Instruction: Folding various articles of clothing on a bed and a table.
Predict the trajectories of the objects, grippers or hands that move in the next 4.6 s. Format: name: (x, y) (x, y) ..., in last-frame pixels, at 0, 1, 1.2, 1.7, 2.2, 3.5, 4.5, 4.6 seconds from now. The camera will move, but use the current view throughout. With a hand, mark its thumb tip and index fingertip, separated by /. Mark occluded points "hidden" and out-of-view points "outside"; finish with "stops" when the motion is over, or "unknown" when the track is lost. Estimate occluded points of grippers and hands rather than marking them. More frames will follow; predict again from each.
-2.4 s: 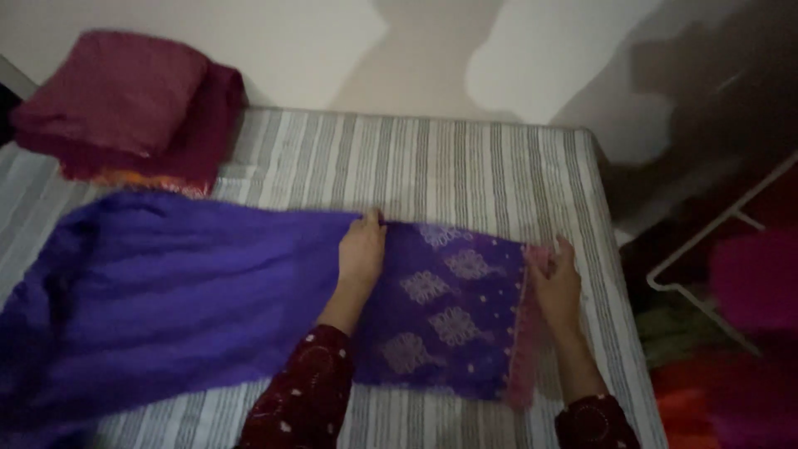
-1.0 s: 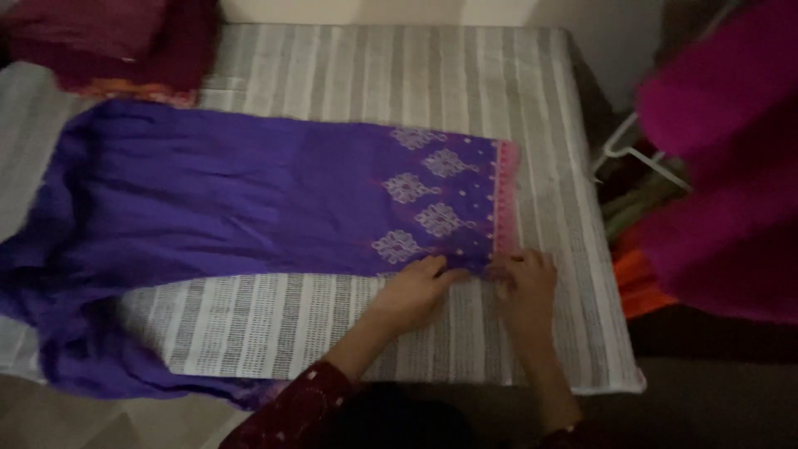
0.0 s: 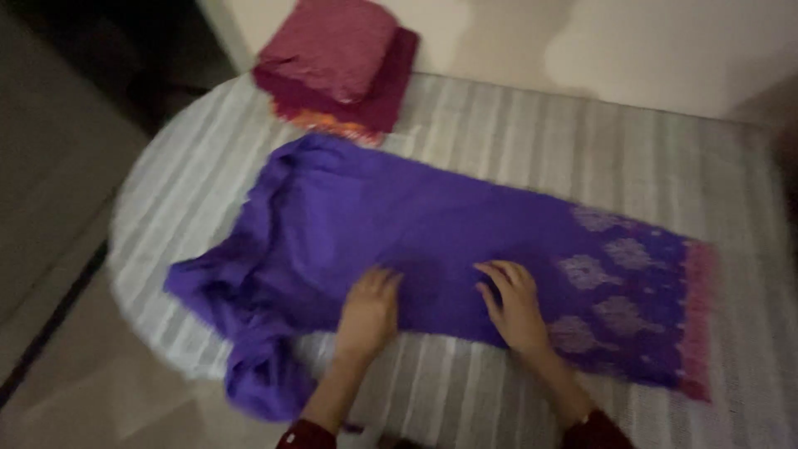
purple embroidered trousers with pink cuffs: (405, 249) (427, 242) (439, 243) (420, 238) (407, 252) (354, 195) (356, 238) (360, 237)
left hand: (391, 298)/(395, 275) (642, 327)/(662, 297) (651, 277)/(654, 238) (658, 270)/(665, 228) (350, 231)/(335, 204) (237, 218)/(229, 203) (267, 368)/(253, 368) (256, 367)/(257, 359)
right hand: (472, 294)/(472, 270) (662, 314)/(693, 297) (665, 323)/(703, 305) (647, 317)/(689, 302) (446, 282)/(481, 243) (291, 211)/(285, 200) (287, 342)/(275, 326) (287, 340)/(278, 324)

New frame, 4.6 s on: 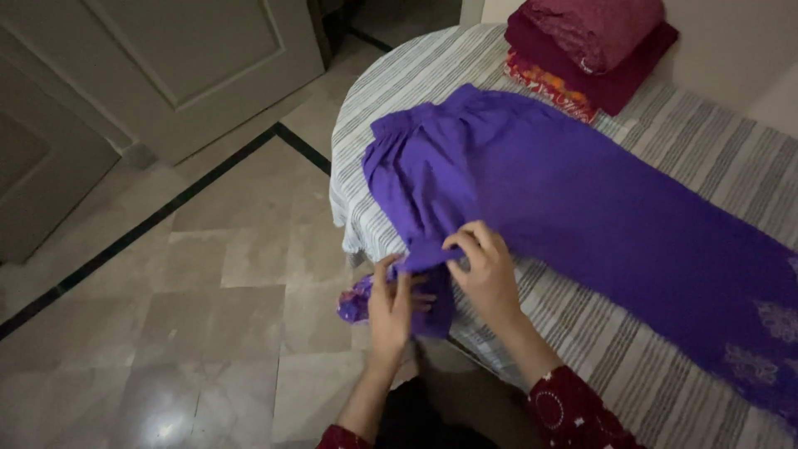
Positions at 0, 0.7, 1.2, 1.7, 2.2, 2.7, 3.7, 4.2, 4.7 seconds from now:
purple embroidered trousers with pink cuffs: (567, 200) (560, 199) (564, 196) (584, 220) (540, 217) (551, 229) (609, 246) (640, 264) (616, 246)
left hand: (407, 272)/(405, 266) (414, 320)/(416, 300) (328, 283)/(326, 282) (440, 215)/(435, 164) (633, 311)/(688, 315) (617, 231)/(605, 209) (701, 207)/(698, 202) (685, 216)/(694, 208) (673, 357)/(715, 360)
right hand: (446, 261)/(450, 243) (468, 250)/(464, 222) (454, 270)/(454, 241) (553, 249)/(539, 217) (765, 319)/(711, 320) (737, 431)/(741, 438) outside outside outside

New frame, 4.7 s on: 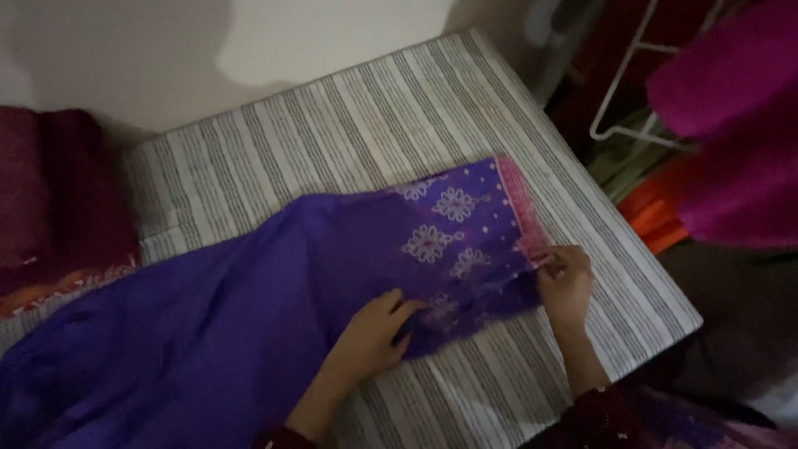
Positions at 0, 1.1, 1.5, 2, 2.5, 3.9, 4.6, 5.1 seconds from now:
purple embroidered trousers with pink cuffs: (287, 318) (292, 348) (289, 359) (284, 326) (276, 340) (294, 304) (281, 311) (270, 328)
left hand: (409, 341)/(424, 307) outside/(262, 429) outside (350, 405)/(352, 380) (378, 301)/(349, 252) (424, 292)/(423, 247) (389, 197)/(363, 164) (423, 310)/(422, 264)
right hand: (543, 265)/(537, 255) (458, 335)/(465, 321) (470, 321)/(473, 309) (505, 303)/(522, 285) (485, 312)/(536, 266) (485, 319)/(517, 248) (447, 270)/(493, 233) (440, 269)/(490, 230)

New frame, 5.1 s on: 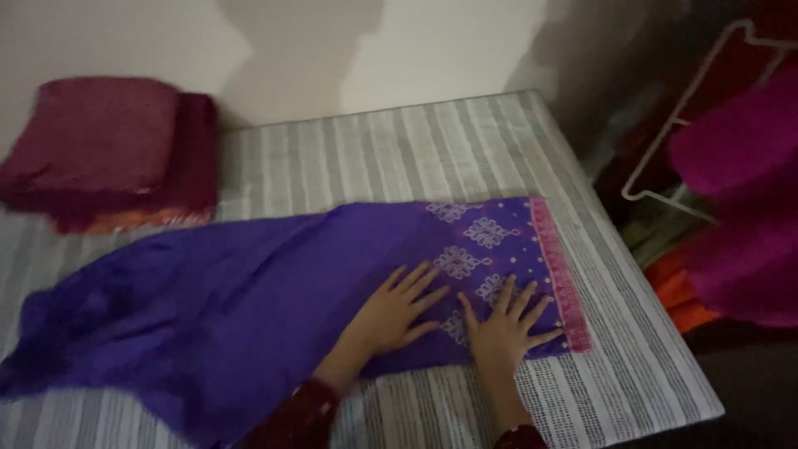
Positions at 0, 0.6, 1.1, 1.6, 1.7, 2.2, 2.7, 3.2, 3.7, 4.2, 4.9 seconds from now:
purple embroidered trousers with pink cuffs: (299, 306) (325, 321) (301, 320) (268, 320) (267, 321) (267, 329) (302, 316) (305, 298) (332, 293) (350, 293) (354, 304)
left hand: (436, 328)/(446, 286) (116, 407)/(111, 367) (57, 276)/(42, 262) (50, 358)/(26, 354) (56, 359)/(42, 354) (163, 384)/(156, 348) (334, 392)/(329, 345) (410, 362)/(401, 360) (452, 289)/(445, 251) (477, 259)/(468, 221) (305, 284)/(280, 250)
right hand: (461, 299)/(516, 276) (270, 387)/(314, 324) (184, 338)/(199, 270) (223, 381)/(234, 334) (210, 421)/(228, 346) outside/(246, 349) (416, 347)/(442, 320) (550, 331)/(577, 306) (505, 260)/(518, 233) (465, 245)/(466, 212) (394, 279)/(420, 244)

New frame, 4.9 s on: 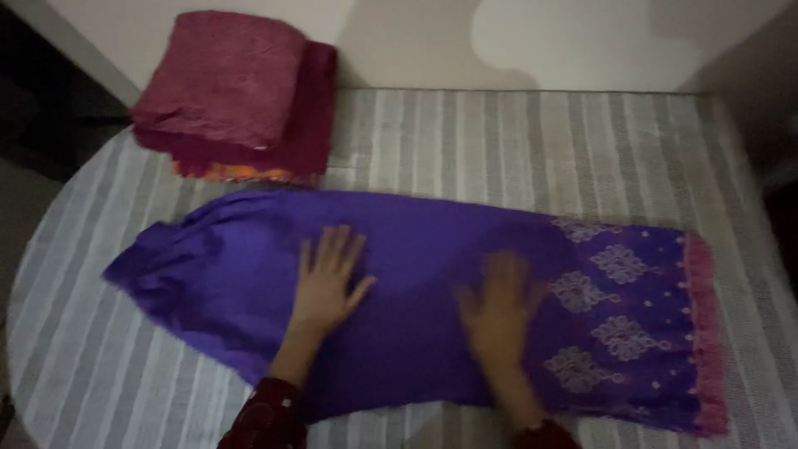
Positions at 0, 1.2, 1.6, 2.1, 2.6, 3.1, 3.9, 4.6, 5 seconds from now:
purple embroidered trousers with pink cuffs: (411, 306) (343, 286) (363, 294) (367, 293) (438, 303) (454, 313) (426, 320) (450, 306) (438, 303)
left hand: (366, 272)/(349, 231) (201, 343)/(214, 320) (213, 297)/(222, 273) (190, 303)/(165, 299) (319, 325)/(327, 264) (290, 283)/(252, 256) (383, 319)/(373, 256) (442, 315)/(421, 260) (461, 321)/(447, 275)
right hand: (460, 289)/(498, 258) (287, 349)/(291, 334) (304, 286)/(317, 261) (297, 329)/(297, 291) (379, 274)/(377, 261) (348, 310)/(364, 281) (370, 342)/(378, 311) (475, 348)/(506, 316) (527, 349)/(599, 343)

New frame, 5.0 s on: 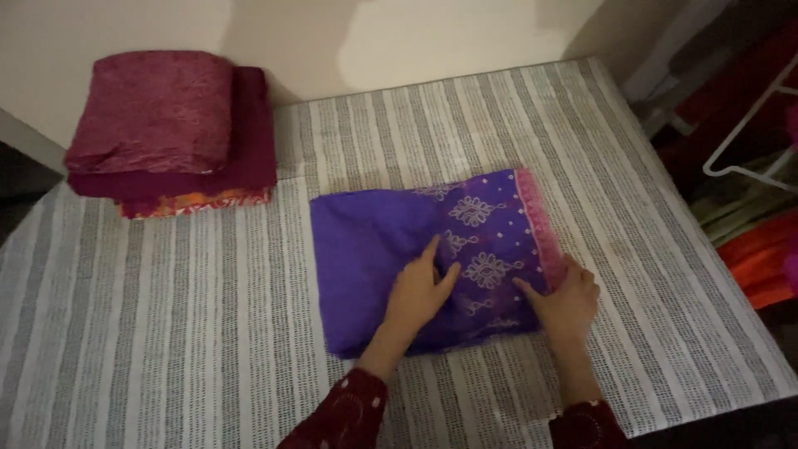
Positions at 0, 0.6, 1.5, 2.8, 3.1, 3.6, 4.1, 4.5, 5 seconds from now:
purple embroidered trousers with pink cuffs: (430, 266) (436, 269) (381, 264) (406, 263) (409, 266) (397, 269) (167, 138) (157, 108) (160, 116)
left hand: (457, 269)/(433, 236) (449, 290)/(419, 239) (348, 268)/(336, 233) (410, 347)/(415, 319) (358, 256)/(335, 227) (341, 241)/(303, 212) (65, 128)/(44, 87) (93, 106)/(84, 78) (149, 86)/(117, 49)
right hand: (516, 283)/(570, 259) (527, 269)/(533, 253) (388, 279)/(398, 244) (463, 257)/(458, 266) (445, 281)/(477, 257) (436, 276)/(441, 234) (235, 152)/(247, 71) (201, 121)/(214, 76) (132, 64)/(146, 36)

